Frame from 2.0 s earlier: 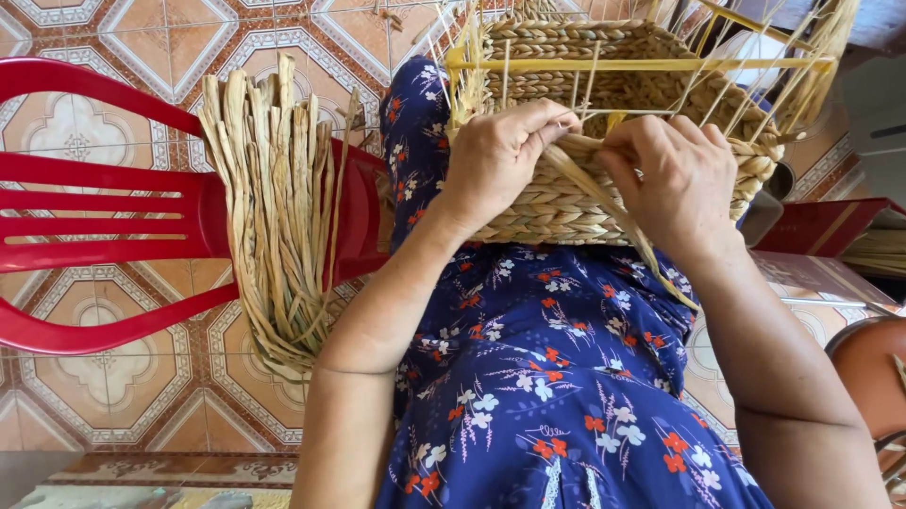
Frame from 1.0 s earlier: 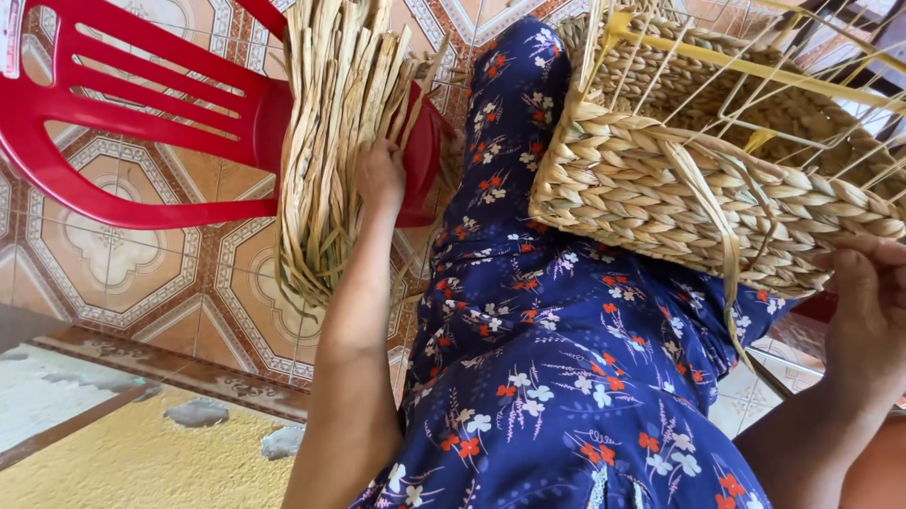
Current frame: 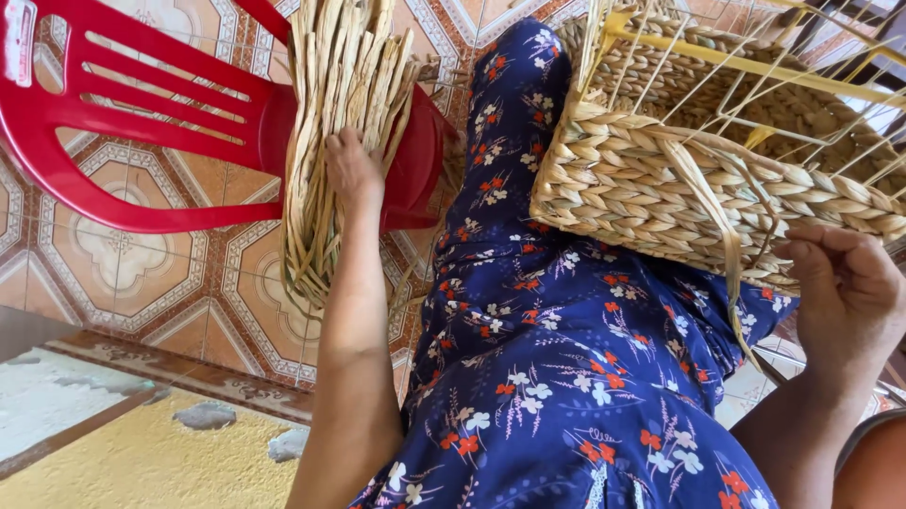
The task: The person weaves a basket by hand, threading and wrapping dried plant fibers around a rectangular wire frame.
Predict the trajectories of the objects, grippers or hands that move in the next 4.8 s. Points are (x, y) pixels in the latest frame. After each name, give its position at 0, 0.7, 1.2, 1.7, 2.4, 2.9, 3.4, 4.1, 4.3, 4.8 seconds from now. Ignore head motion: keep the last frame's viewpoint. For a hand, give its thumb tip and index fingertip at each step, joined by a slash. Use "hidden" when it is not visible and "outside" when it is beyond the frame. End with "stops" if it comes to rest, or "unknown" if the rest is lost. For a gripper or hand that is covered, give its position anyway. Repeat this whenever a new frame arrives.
woven basket on a wire frame: (722, 153) (724, 151) (724, 151) (741, 151) (733, 147) stops
dried plant fiber strand: (354, 134) (608, 202) (883, 307) (776, 148) (903, 242) (895, 259) (856, 150) (744, 244) (745, 261) (727, 222)
left hand: (378, 146)/(362, 137) (506, 222)/(516, 213) (635, 226)/(645, 215) (695, 135)/(711, 111) (665, 165)/(665, 160) (696, 128)/(691, 119) (712, 158)/(708, 148) (716, 145)/(711, 142) (728, 145)/(739, 147) (676, 137)/(682, 127)
right hand: (801, 241)/(803, 241) (790, 271)/(814, 207) unknown

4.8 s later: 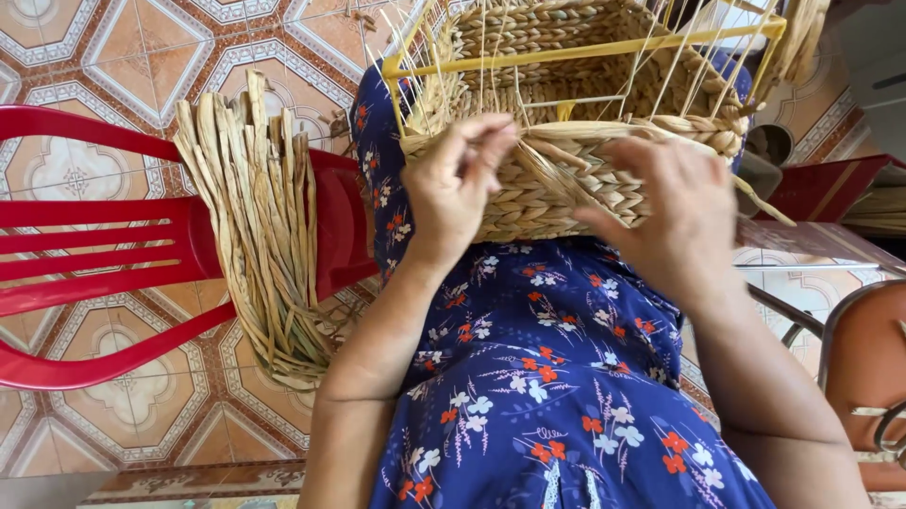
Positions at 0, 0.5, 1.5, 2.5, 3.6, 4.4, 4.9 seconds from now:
dried plant fiber strand: (573, 191) (767, 153) (673, 155) (637, 225) (578, 316) (614, 314) (574, 324)
left hand: (497, 134)/(500, 123) (581, 162)/(577, 136) (565, 142)/(557, 122) (561, 143)/(558, 129) (559, 135)/(553, 114) (563, 115)/(546, 119) (565, 144)/(562, 111)
right hand: (574, 213)/(612, 149) (603, 139)/(607, 113) (607, 137)/(597, 110) (586, 112)/(592, 103) (616, 95)/(621, 104) (608, 102)/(605, 91) (631, 103)/(630, 94)

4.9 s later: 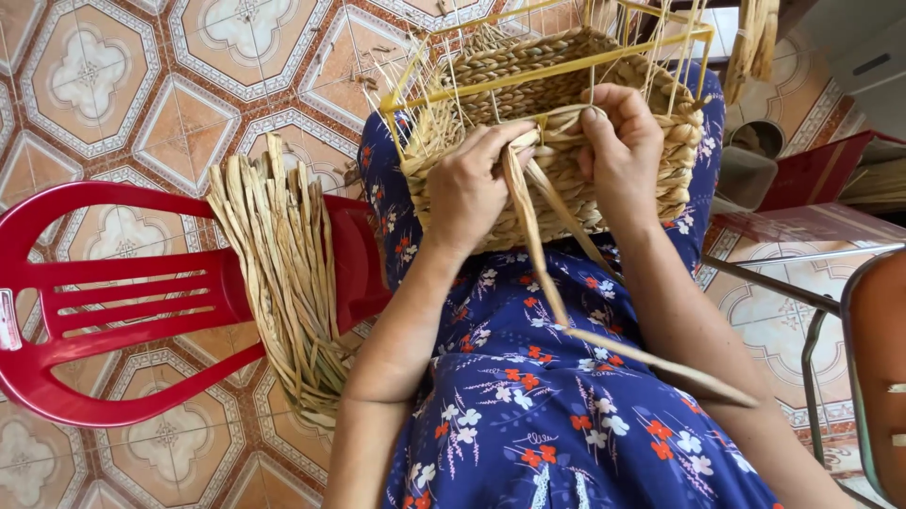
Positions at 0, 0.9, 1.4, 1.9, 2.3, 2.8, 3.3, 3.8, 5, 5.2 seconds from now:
dried plant fiber strand: (562, 320) (592, 263) (453, 271) (412, 243) (446, 282) (420, 237) (451, 157) (628, 138) (705, 153) (710, 157)
left hand: (532, 151)/(523, 122) (524, 131)/(509, 137) (516, 141)/(502, 142) (523, 170)/(509, 147) (521, 150)/(514, 144) (522, 159)/(512, 143) (501, 144)/(482, 147) (486, 150)/(481, 136) (414, 166)/(414, 161) (414, 167)/(413, 158)
right hand: (589, 108)/(587, 101) (572, 126)/(576, 130) (578, 145)/(573, 144) (623, 155)/(619, 154) (594, 138)/(612, 136) (584, 154)/(607, 134) (721, 153)/(726, 158) (772, 141)/(764, 159) (823, 148)/(772, 159) (842, 147)/(765, 156)

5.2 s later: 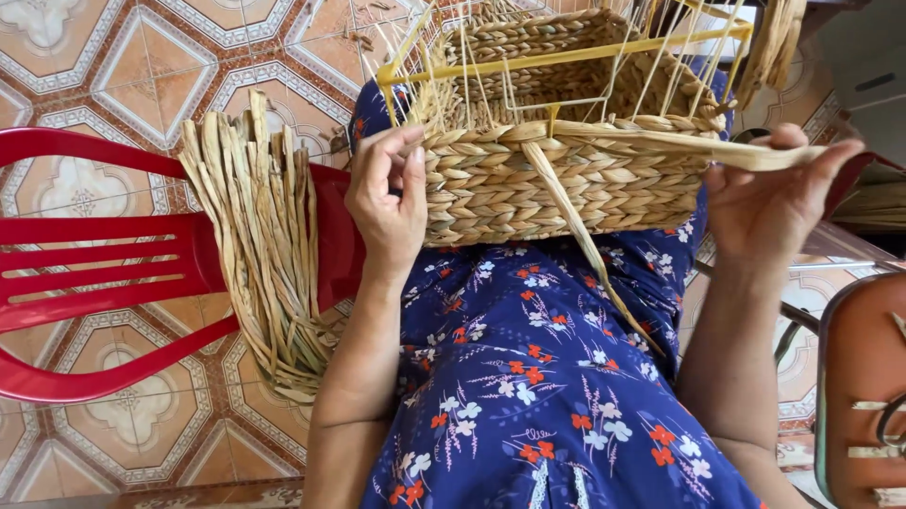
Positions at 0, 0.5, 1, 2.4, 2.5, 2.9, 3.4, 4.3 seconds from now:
woven basket on a wire frame: (561, 130) (552, 128) (545, 132) (551, 129) (554, 131) (556, 139) (542, 131) (550, 126)
dried plant fiber strand: (722, 151) (702, 142) (602, 158) (738, 140) (741, 143) (822, 168) (653, 115) (635, 171)
left hand: (419, 145)/(419, 135) (534, 166)/(573, 123) (562, 127)/(556, 117) (574, 109)/(584, 100) (579, 109)/(586, 100) (596, 145)/(607, 129) (582, 120)/(575, 113) (606, 123)/(620, 112)
right hand: (857, 149)/(779, 154) (658, 201)/(654, 176) (600, 146)/(591, 131) (627, 162)/(654, 153) (571, 198)/(604, 175) (653, 147)/(623, 141) (639, 113)/(645, 97) (641, 140)/(667, 94)

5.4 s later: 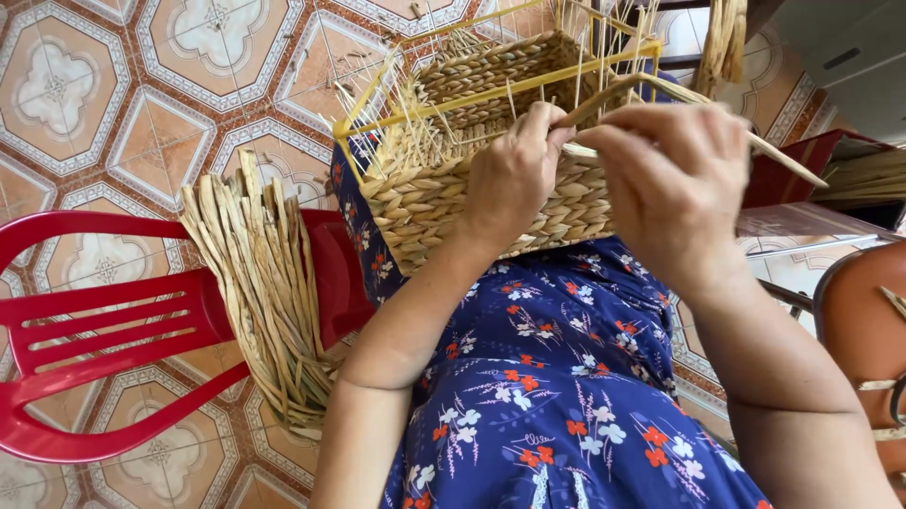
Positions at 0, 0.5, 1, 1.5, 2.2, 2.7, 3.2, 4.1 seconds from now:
dried plant fiber strand: (687, 96) (607, 58) (622, 120) (689, 116) (748, 143) (778, 141) (636, 177) (629, 168)
left hand: (572, 131)/(559, 126) (564, 120)/(560, 118) (574, 131)/(576, 131) (539, 131)/(544, 117) (589, 141)/(595, 129) (598, 131)/(588, 118) (601, 109)/(602, 107) (583, 141)/(589, 85)
right hand: (606, 135)/(602, 133) (626, 115)/(627, 116) (645, 122)/(660, 107) (645, 147)/(685, 101) (626, 161)/(635, 158) (634, 127)/(631, 95) (678, 133)/(670, 130) (647, 206)/(665, 185)

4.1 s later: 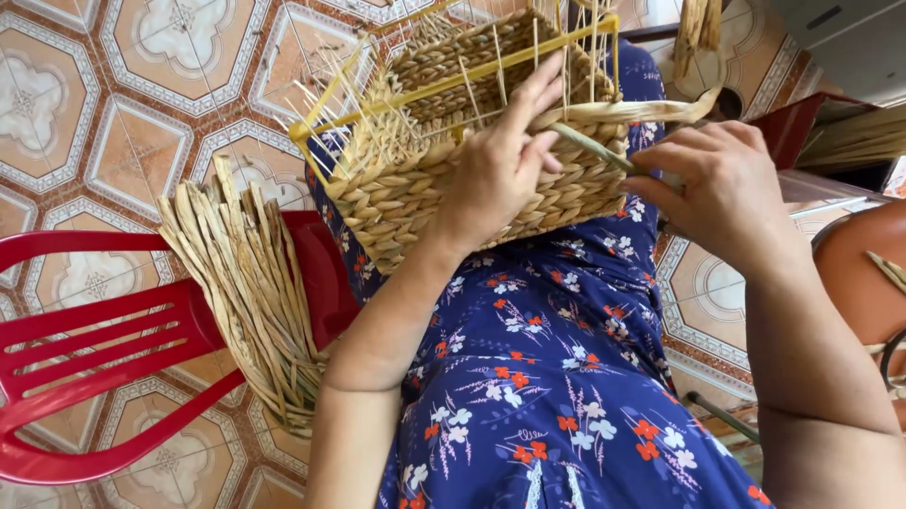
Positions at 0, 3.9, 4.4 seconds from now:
woven basket on a wire frame: (467, 141) (515, 146) (515, 146)
dried plant fiber strand: (602, 153) (701, 97) (701, 97)
dried plant fiber strand: hidden (825, 201) (846, 214)
left hand: (553, 128)/(553, 69) (550, 221)/(563, 208) (535, 182)/(548, 167)
right hand: (626, 188)/(643, 166) outside unknown

